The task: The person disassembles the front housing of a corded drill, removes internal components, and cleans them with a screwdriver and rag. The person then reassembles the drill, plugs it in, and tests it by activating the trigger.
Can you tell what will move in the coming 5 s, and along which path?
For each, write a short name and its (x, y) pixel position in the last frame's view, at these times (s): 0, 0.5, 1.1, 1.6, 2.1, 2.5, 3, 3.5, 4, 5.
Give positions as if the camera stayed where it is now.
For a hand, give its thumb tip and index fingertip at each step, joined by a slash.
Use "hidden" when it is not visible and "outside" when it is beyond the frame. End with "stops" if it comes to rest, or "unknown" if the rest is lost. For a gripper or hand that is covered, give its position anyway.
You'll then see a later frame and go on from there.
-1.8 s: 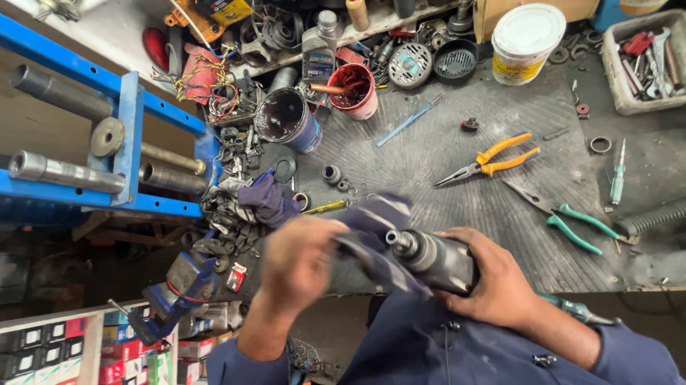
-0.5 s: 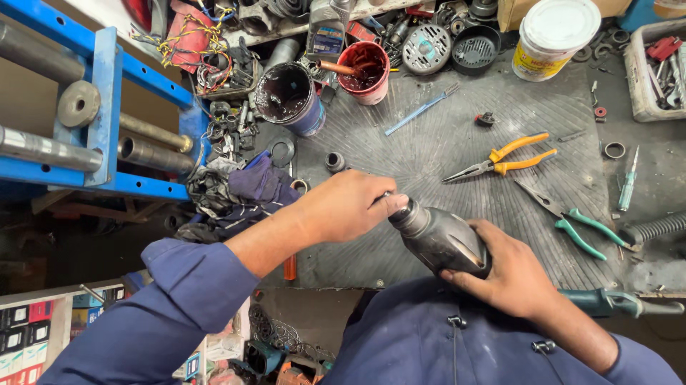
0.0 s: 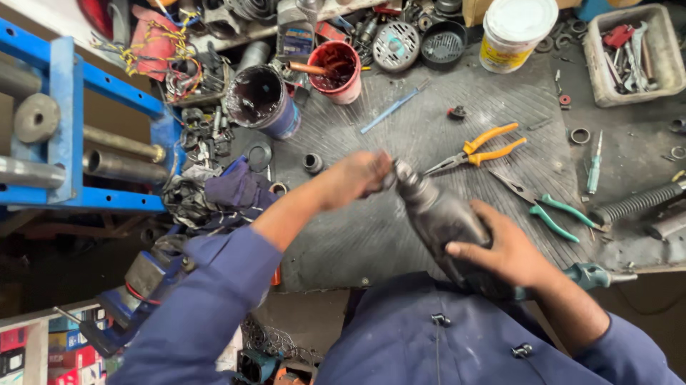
corded hammer drill: (456, 235) (506, 234) (482, 237) (473, 240) (480, 233) (508, 222) (460, 242) (454, 244) (458, 233) (438, 242)
yellow-handled long-nose pliers: (475, 152) (455, 163) (338, 269) (352, 188) (367, 204) (360, 215) (344, 213) (344, 225) (366, 268) (365, 261)
left hand: (399, 164)/(388, 175) (432, 178)/(419, 171) (334, 238)/(346, 253) (360, 228)/(354, 206) (384, 218)/(380, 204) (377, 239)/(365, 210) (361, 235)/(356, 216) (360, 245)/(354, 225) (375, 278)/(364, 242) (348, 305)/(355, 263)
right hand: (453, 249)/(460, 210) (511, 221)/(499, 207) (477, 235)/(477, 207) (462, 232)/(467, 213) (472, 223)/(473, 207) (517, 216)/(500, 199) (451, 260)/(471, 218) (452, 265)/(472, 230) (450, 250)/(474, 212) (443, 267)/(455, 226)

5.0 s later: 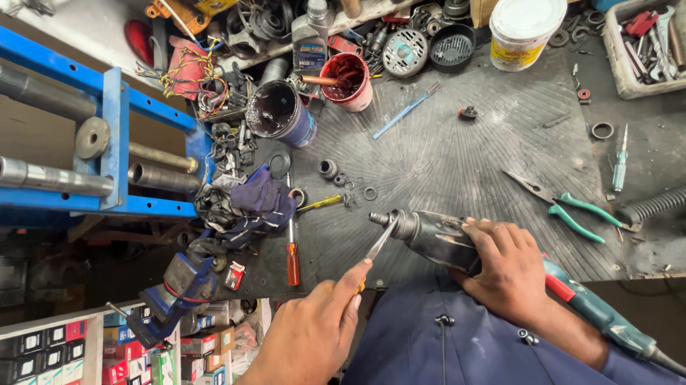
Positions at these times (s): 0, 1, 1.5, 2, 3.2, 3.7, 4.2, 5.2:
corded hammer drill: (450, 243) (450, 242) (453, 245) (458, 239) (393, 241) (401, 258) (395, 262) (403, 246)
dark striped rag: (253, 222) (253, 222) (253, 222) (253, 222) (255, 225) (380, 224) (401, 248) (404, 221)
yellow-handled long-nose pliers: (370, 260) (349, 267) (352, 247) (367, 255) stops
left hand: (356, 303)/(362, 262) (350, 281)/(343, 247) (362, 258)/(344, 230) (293, 217)/(277, 207) (238, 224)/(229, 221) (331, 276)/(333, 253) (359, 256)/(361, 244) (369, 243)/(362, 235)
right hand: (457, 269)/(466, 227) (457, 268)/(464, 222) (460, 269)/(465, 227) (461, 268)/(469, 220) (392, 268)/(375, 217) (393, 283)/(379, 229) (393, 284)/(380, 230) (394, 268)/(381, 230)

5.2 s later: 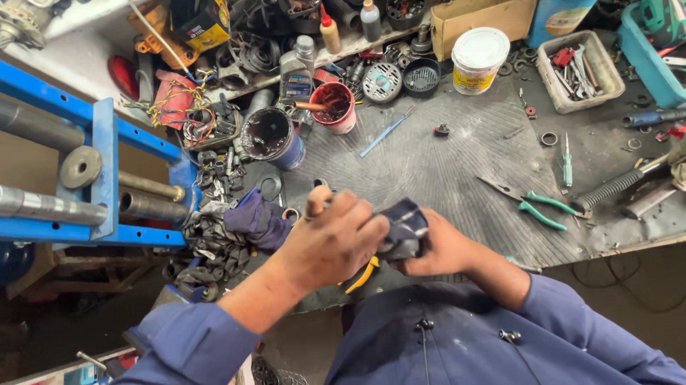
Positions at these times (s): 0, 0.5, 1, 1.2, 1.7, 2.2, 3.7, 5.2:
corded hammer drill: (403, 246) (410, 244) (406, 279) (405, 285) (410, 272) outside outside (118, 358)
dark striped rag: (401, 225) (391, 210) (272, 256) (270, 268) (288, 205) stops
left hand: (381, 239)/(375, 232) (386, 225)/(376, 214) (264, 258)/(253, 256) (256, 259)/(248, 258) (378, 289)/(353, 234) outside outside outside/(10, 379)
right hand: (398, 268)/(382, 234) (434, 278)/(387, 232) (436, 304)/(389, 248) (436, 307)/(389, 252) (445, 301)/(389, 246) outside/(302, 363) outside/(268, 378) outside/(207, 368)

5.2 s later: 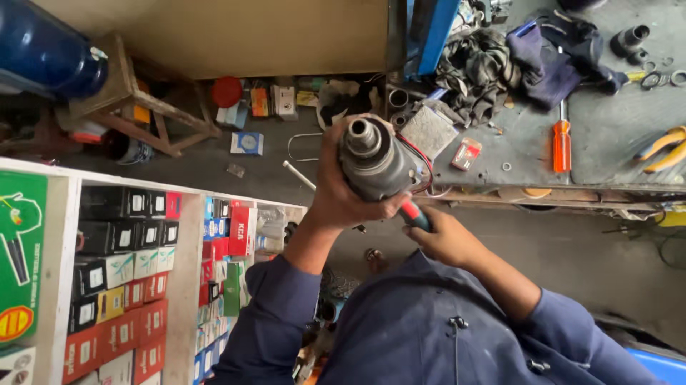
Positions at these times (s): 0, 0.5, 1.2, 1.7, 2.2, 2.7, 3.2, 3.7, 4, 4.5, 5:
corded hammer drill: (377, 166) (396, 169) (402, 176) (389, 171) (391, 166) (395, 165) (388, 159) (371, 166) (373, 169) (386, 164) (365, 170)
metal vise handle: (305, 181) (319, 192) (344, 219) (338, 209) (358, 235) (336, 213) (327, 187) (320, 197) (314, 183) hidden hidden
left hand: (413, 196)/(367, 119) (304, 173)/(285, 162) (345, 211)/(339, 198) (309, 162)/(342, 165) (385, 237)/(367, 228) (316, 208)/(315, 196) (285, 144)/(317, 158) (328, 192)/(305, 177) (324, 199)/(305, 175) (416, 206)/(361, 136) (405, 194)/(375, 147)
right hand: (403, 229)/(410, 219) (410, 222)/(414, 206) (408, 220)/(413, 203) (400, 217)/(402, 203) (395, 212)/(396, 190) (401, 223)/(413, 192) (408, 223)/(417, 192) (408, 226)/(417, 200) (405, 225)/(416, 197) (399, 218)/(405, 186) (417, 232)/(415, 227)

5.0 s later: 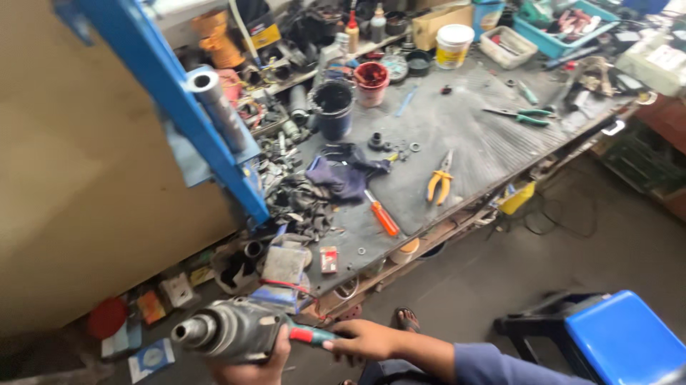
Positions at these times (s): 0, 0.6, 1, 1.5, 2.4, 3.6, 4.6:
corded hammer drill: (241, 332) (258, 316) (276, 320) hidden hidden hidden (355, 351)
grey power cord: hidden hidden (391, 349) (497, 263) (502, 281) (499, 384) (520, 349)
left hand: (282, 331)/(234, 310) (308, 302)/(271, 282) (332, 320)/(300, 302) (494, 290)/(474, 262) (481, 271)/(487, 282) (514, 367)/(515, 360) (535, 371)/(522, 360)
right hand: (318, 354)/(320, 347) (293, 339)/(292, 335) (415, 356)/(423, 351) (514, 269)/(525, 264) (518, 284)/(507, 291) outside outside/(541, 380)

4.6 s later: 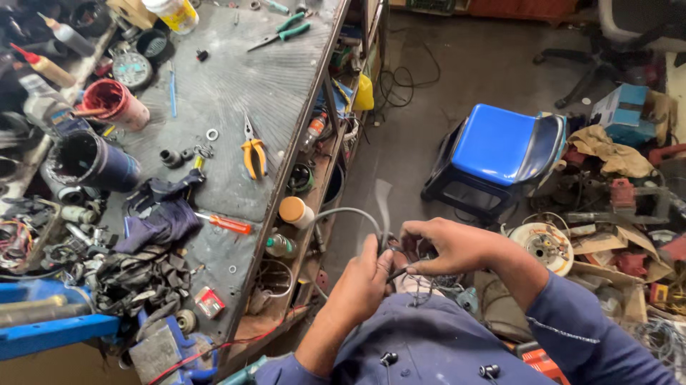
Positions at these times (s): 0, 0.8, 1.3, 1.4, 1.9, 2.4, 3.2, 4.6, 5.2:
grey power cord: (375, 246) (319, 264) (390, 250) (397, 254) (369, 242) (375, 268) (305, 247) (380, 181) (352, 173)
left hand: (393, 254)/(386, 250) (252, 243)/(263, 243) (399, 263)/(400, 260) (396, 272)/(388, 274) (345, 270)/(332, 277) (359, 293)/(340, 293) (278, 253)/(279, 254) (372, 204)/(373, 208) (347, 186)/(348, 193)
right hand: (411, 280)/(403, 256) (421, 270)/(427, 268) (423, 238)/(446, 221) (443, 237)/(459, 217) (525, 177)/(529, 170) (449, 257)/(439, 232) (594, 256)/(569, 255) (453, 153)/(454, 154) (574, 140)/(575, 137)

